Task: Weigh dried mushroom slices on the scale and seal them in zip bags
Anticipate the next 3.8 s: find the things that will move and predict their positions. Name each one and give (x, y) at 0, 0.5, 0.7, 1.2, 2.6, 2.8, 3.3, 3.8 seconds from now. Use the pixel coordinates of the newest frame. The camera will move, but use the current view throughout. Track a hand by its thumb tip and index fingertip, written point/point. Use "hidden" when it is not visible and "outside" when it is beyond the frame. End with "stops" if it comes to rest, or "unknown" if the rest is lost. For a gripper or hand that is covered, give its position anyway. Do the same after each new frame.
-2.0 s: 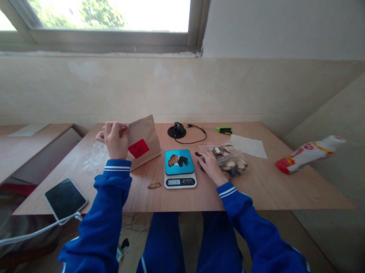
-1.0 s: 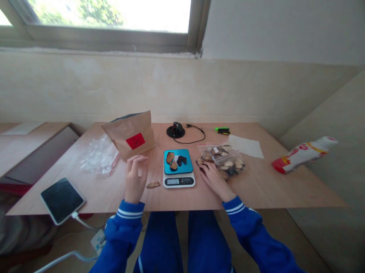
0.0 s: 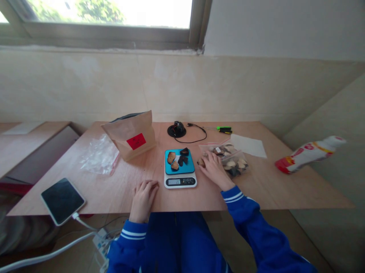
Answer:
brown paper pouch with red label: (132, 136) (132, 136) (132, 136) (132, 136) (132, 136) (132, 136) (139, 139) (130, 156)
narrow dried mushroom slice: (155, 184) (176, 153) (174, 148) (170, 152) (173, 154) (173, 154) hidden hidden
pale dried mushroom slice: (201, 162) (201, 162) (195, 162) (187, 169) (187, 169) (187, 169) (187, 169) hidden
small dried mushroom slice: hidden hidden hidden (206, 158) (191, 163) (191, 163) (191, 163) hidden
left hand: (156, 188)/(157, 184) (178, 155)/(178, 153) (178, 147)/(177, 147) (174, 151)/(176, 148) (144, 169)/(148, 165) (134, 143)/(129, 132) (133, 135)/(133, 129) (139, 161)/(140, 157)
right hand: (201, 163)/(200, 158) (202, 165)/(202, 160) (196, 167)/(195, 161) (209, 164)/(204, 160) (214, 218)/(204, 214) (219, 216)/(208, 212) (203, 182)/(189, 180) (149, 157)/(139, 158)

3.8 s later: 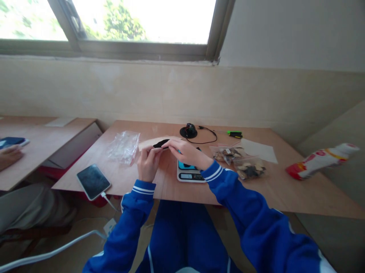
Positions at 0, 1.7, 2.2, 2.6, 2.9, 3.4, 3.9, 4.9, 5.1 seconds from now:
brown paper pouch with red label: (155, 146) (159, 150) (160, 152) (161, 150) (160, 149) (158, 150) (164, 150) (158, 140) (157, 140)
handful of dried mushroom slices: hidden hidden hidden hidden hidden (165, 155) (195, 141) (195, 151) (200, 148)
left hand: (160, 152)/(161, 149) (168, 162)/(172, 162) (171, 166)/(175, 166) (166, 163)/(168, 163) (166, 161)/(166, 162) (164, 161)/(162, 159) (160, 152)/(157, 152) (150, 138)/(148, 136) (149, 138)/(148, 137)
right hand: (170, 148)/(161, 149) (159, 151)/(155, 151) unknown

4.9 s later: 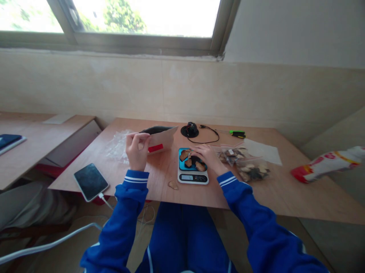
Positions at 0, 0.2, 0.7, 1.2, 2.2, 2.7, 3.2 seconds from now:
handful of dried mushroom slices: (197, 152) (203, 149) (199, 150) (192, 154) (184, 156) stops
right hand: (194, 151)/(189, 149) (203, 146)/(201, 144) (202, 150)/(202, 149) (190, 155)/(191, 155) (178, 168)/(177, 168) (170, 189)/(173, 186) (175, 187)/(177, 187)

